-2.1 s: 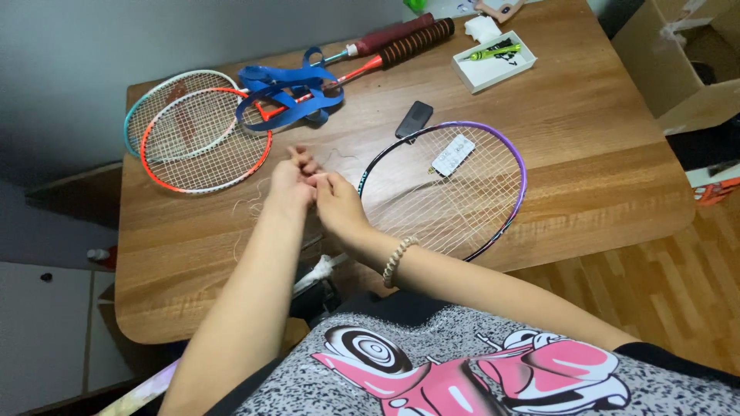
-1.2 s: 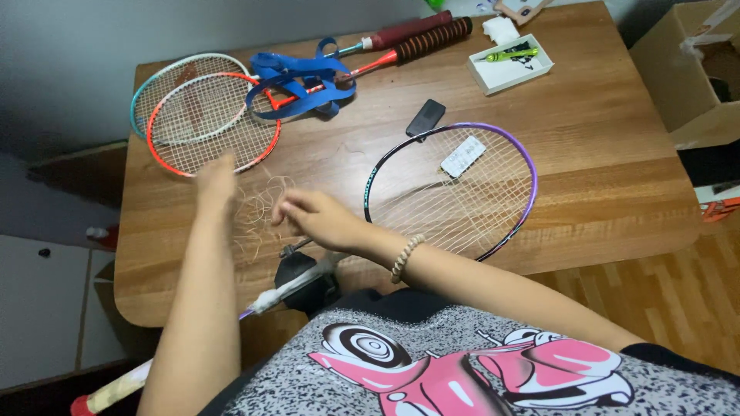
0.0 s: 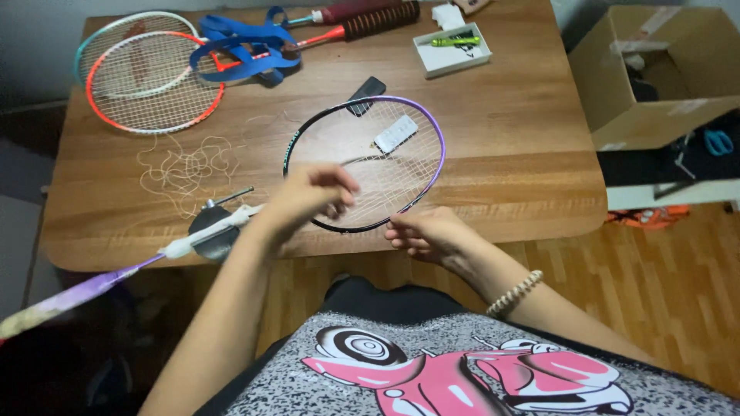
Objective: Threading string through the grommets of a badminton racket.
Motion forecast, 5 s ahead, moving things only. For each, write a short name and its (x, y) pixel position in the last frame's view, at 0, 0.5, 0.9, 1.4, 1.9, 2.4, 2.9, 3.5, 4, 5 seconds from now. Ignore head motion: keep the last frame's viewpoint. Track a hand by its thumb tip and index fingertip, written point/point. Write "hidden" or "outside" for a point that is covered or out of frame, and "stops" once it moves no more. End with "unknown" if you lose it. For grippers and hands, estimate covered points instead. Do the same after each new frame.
thin white racket string: (202, 168) (225, 175) (222, 179) (225, 178) (400, 268) (409, 270) (402, 275) (392, 288) (369, 277) (383, 294)
left hand: (340, 192)/(349, 185) (376, 269)/(379, 267) (393, 237)/(403, 230) (397, 286)/(411, 282) (370, 264)/(382, 258) (394, 247)/(399, 237) (416, 307)/(415, 318) (373, 241)/(389, 240) (341, 293)/(350, 296) (347, 301)/(349, 307)
right hand: (394, 216)/(391, 227) (404, 221)/(403, 230) (413, 221)/(417, 233) (395, 251)/(398, 255) (405, 320)/(375, 259) (424, 325)/(402, 264) (421, 268)/(397, 256) (417, 312)/(411, 320) (402, 252)/(389, 256) (409, 258)/(392, 256)

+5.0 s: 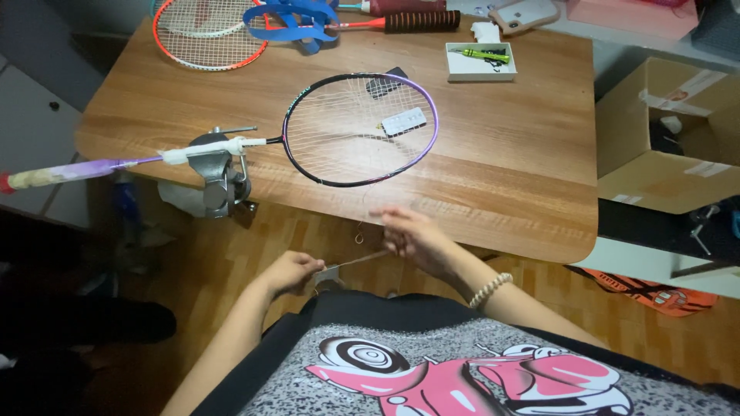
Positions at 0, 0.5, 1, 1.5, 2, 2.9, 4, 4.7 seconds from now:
thin white racket string: (356, 258) (377, 248) (344, 242) (360, 249) (366, 232) (365, 241) (361, 247) (363, 252)
left hand: (322, 262)/(323, 271) (361, 199)/(377, 206) (336, 253)/(342, 260) (339, 225)/(345, 231) (352, 194)/(365, 199) (368, 231)/(372, 246) (349, 186)/(365, 200) (342, 252)/(338, 259)
right hand: (385, 217)/(372, 216) (395, 272)/(386, 282) (383, 209)/(367, 197) (374, 211)/(377, 220) (376, 208)/(385, 224) (370, 265)/(360, 264) (383, 271)/(365, 275) (383, 223)/(371, 221)

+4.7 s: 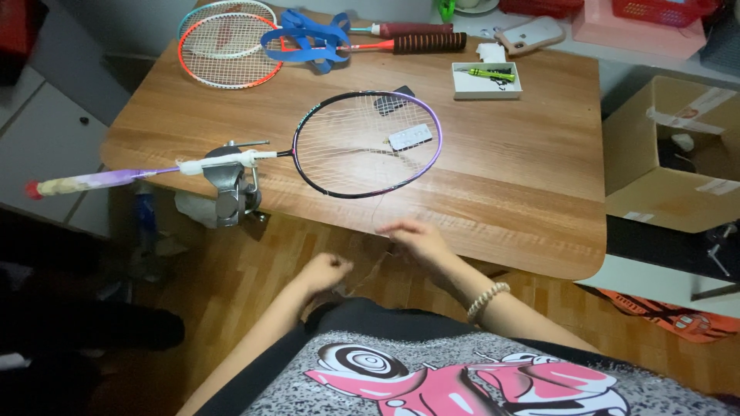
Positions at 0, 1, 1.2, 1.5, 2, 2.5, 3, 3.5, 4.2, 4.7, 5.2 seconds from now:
thin white racket string: (372, 263) (364, 270) (374, 265) (383, 264) (362, 255) (340, 263) (359, 172) (342, 65) (363, 72) (346, 49) (365, 48)
left hand: (352, 263)/(348, 270) (339, 291)/(342, 302) (340, 273)/(342, 276) (367, 217)/(374, 218) (362, 278)/(366, 284) (313, 287)/(311, 295) (336, 211)/(333, 231) (317, 62)/(328, 60) (358, 72)/(359, 58) (348, 51)/(345, 44) (358, 61)/(359, 63)
right hand: (392, 234)/(380, 232) (389, 237)/(377, 229) (385, 275)/(375, 283) (399, 306)/(397, 318) (395, 272)/(374, 254) (388, 205)/(375, 203) (382, 41)/(374, 36) (359, 63)/(360, 62) (367, 74)/(371, 83) (350, 54)/(349, 48) (359, 52)/(356, 50)

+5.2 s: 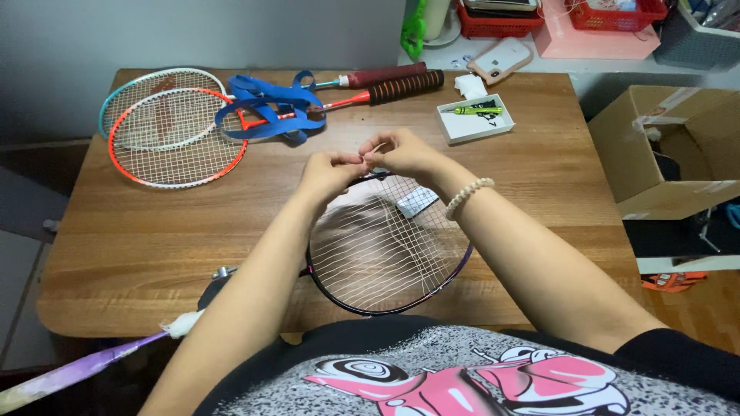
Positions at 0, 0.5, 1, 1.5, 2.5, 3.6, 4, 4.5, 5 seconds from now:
thin white racket string: (372, 153) (369, 160) (353, 174) (379, 156) (388, 118) (359, 129) (295, 129) (300, 134) (385, 79)
left hand: (369, 169)/(366, 166) (368, 170)/(371, 172) (347, 155)/(351, 158) (364, 165)/(355, 149) (379, 163)/(376, 156) (343, 132)/(333, 124) (258, 93)/(250, 97) (253, 102)/(251, 104) (360, 147)/(365, 149)
right hand: (367, 159)/(363, 156) (372, 158)/(369, 157) (362, 171)/(362, 174) (379, 142)/(379, 155) (392, 118)/(386, 121) (383, 132)/(377, 127) (361, 173)/(361, 176) (362, 172)/(361, 167) (407, 31)/(406, 21)

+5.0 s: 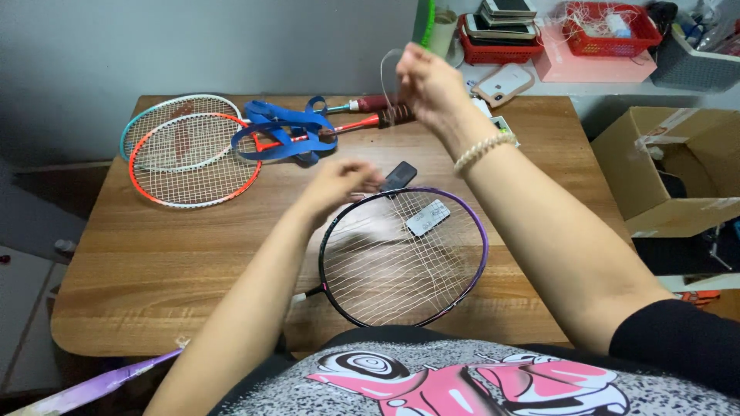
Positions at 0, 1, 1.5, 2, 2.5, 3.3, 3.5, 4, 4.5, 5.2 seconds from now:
thin white racket string: (387, 98) (303, 136) (355, 135) (346, 107) (386, 83) (269, 144) (312, 144) (387, 130) (319, 148) (363, 178)
left hand: (364, 162)/(369, 165) (206, 106)/(223, 112) (325, 137)/(332, 124) (185, 114)/(195, 111) (364, 161)/(371, 178) (149, 116)/(134, 100) (205, 125)/(225, 132) (377, 177)/(386, 182) (261, 114)/(275, 116) (335, 171)/(344, 170)
right hand: (408, 54)/(407, 44) (353, 131)/(353, 143) (352, 95)/(354, 111) (362, 101)/(361, 122) (369, 66)/(358, 78) (351, 174)/(352, 185) (357, 139)/(353, 149) (403, 60)/(397, 61) (355, 169)/(354, 177) (368, 157)/(368, 163)

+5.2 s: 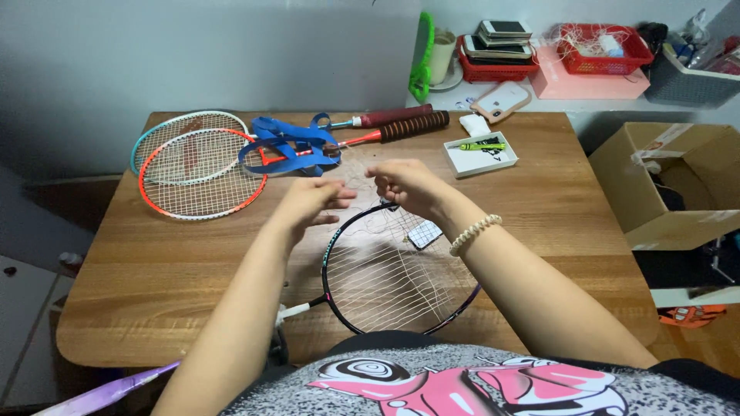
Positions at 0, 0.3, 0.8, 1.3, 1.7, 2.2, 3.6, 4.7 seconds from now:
thin white racket string: (364, 191) (375, 156) (377, 152) (334, 166) (320, 158) (369, 189) (331, 173) (265, 150)
left hand: (337, 184)/(346, 183) (362, 193)/(367, 186) (380, 199)/(382, 187) (298, 134)/(307, 132) (246, 111)/(260, 112) (356, 179)/(369, 182) (285, 81)/(303, 90) (355, 175)/(364, 172)
right hand: (369, 170)/(369, 176) (386, 127)/(383, 138) (388, 118)/(380, 125) (374, 186)/(359, 181) (363, 185)/(360, 186) (368, 176)/(364, 181) (335, 134)/(342, 162) (283, 116)/(284, 139)

